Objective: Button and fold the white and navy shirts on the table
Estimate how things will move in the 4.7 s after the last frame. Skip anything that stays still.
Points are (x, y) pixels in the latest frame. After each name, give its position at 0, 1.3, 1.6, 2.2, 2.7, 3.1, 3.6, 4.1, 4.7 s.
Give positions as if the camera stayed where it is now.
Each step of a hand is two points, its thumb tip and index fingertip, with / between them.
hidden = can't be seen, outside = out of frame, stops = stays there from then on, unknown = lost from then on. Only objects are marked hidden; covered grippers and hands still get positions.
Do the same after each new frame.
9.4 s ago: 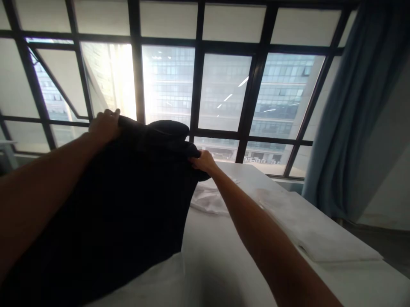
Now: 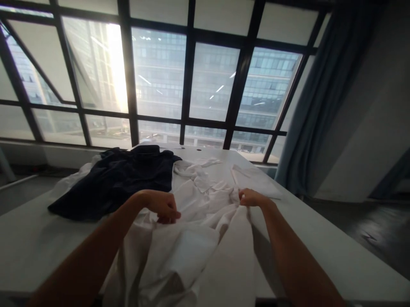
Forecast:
white short-sleeved shirt: (192, 243) hidden (180, 234) (181, 234) (176, 230) (179, 233) (179, 235) stops

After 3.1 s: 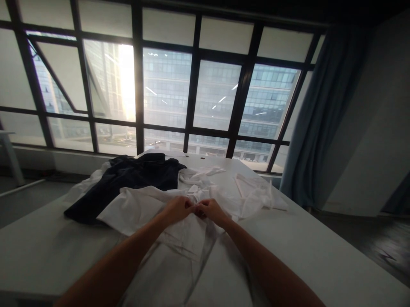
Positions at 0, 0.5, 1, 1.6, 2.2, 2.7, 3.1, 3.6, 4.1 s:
left hand: (196, 205)/(191, 208) (193, 202)/(194, 205) (189, 218)/(182, 226) (195, 201)/(192, 206) (193, 201)/(191, 205) (193, 200)/(189, 205) (193, 203)/(193, 206) (194, 211)/(195, 215) (195, 211)/(194, 214)
right hand: (196, 206)/(196, 212) (199, 208)/(201, 214) (200, 206)/(198, 202) (198, 200)/(198, 205) (199, 203)/(198, 208) (200, 201)/(197, 201) (201, 204)/(199, 206) (203, 211)/(203, 214) (204, 211)/(202, 211)

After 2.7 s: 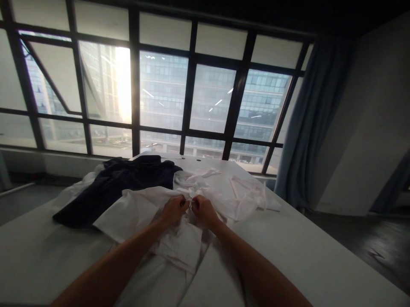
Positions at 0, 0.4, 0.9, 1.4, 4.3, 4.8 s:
white short-sleeved shirt: (181, 249) (182, 250) (185, 252) (185, 251) (135, 177) (135, 177)
left hand: (188, 201)/(184, 207) (187, 205)/(187, 208) (188, 213)/(189, 217) (189, 213)/(188, 216) (158, 198)/(162, 189) (164, 198)/(172, 190)
right hand: (194, 203)/(192, 203) (195, 206)/(193, 207) (197, 213)/(197, 215) (199, 213)/(196, 213) (220, 182)/(224, 178) (245, 185)/(246, 190)

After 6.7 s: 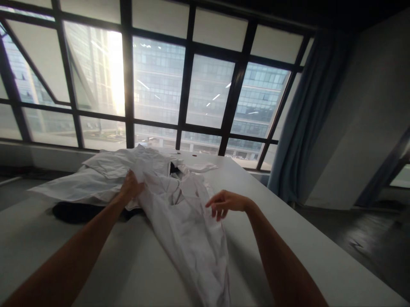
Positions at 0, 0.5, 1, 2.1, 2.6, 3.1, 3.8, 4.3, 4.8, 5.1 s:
white button-up shirt: (186, 226) (203, 238) (202, 240) (181, 226) (187, 238) (186, 242) (188, 239) (186, 239) (184, 233) (185, 237)
left hand: (147, 179)/(138, 168) (168, 211)/(169, 191) (168, 210)/(174, 203) (175, 205)/(175, 210) (180, 213)/(179, 212) (180, 194)/(174, 207) (170, 189)/(179, 188) (175, 191)/(174, 193) (170, 181)/(172, 178) (179, 199)/(177, 198)
right hand: (211, 210)/(207, 210) (223, 195)/(222, 197) (195, 210)/(190, 203) (203, 196)/(202, 191) (192, 202)/(193, 201) (195, 206)/(197, 205) (207, 202)/(210, 201) (198, 196)/(204, 195) (203, 185)/(205, 176) (189, 203)/(189, 200)

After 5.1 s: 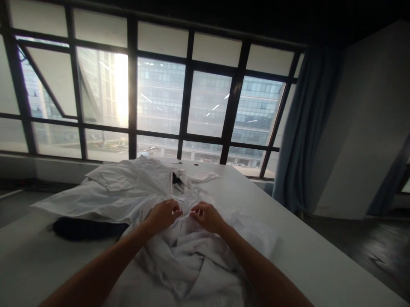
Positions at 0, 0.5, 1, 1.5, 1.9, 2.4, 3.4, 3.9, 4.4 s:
white button-up shirt: (189, 254) (187, 257) (186, 260) (186, 261) (186, 260) (186, 260) (186, 263) (188, 264) (190, 265)
left hand: (181, 212)/(179, 211) (180, 208)/(179, 210) (182, 204)/(182, 207) (185, 207)/(182, 211) (189, 212)/(182, 215) (182, 210)/(182, 215) (188, 222)/(186, 223) (186, 225)/(185, 224) (191, 218)/(188, 221)
right hand: (192, 215)/(192, 213) (197, 207)/(196, 207) (185, 213)/(189, 218) (190, 214)/(190, 222) (189, 213)/(191, 217) (190, 215)/(193, 219) (192, 221)/(192, 222) (189, 224)/(196, 229) (194, 217)/(199, 221)

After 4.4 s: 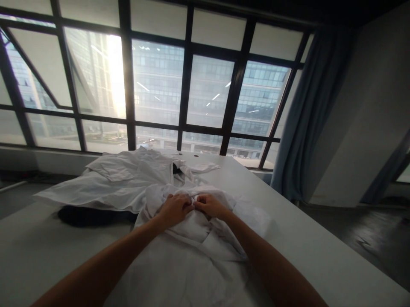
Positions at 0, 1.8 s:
white button-up shirt: (191, 247) (153, 184)
right hand: (194, 204)/(199, 209) (199, 154)/(198, 153)

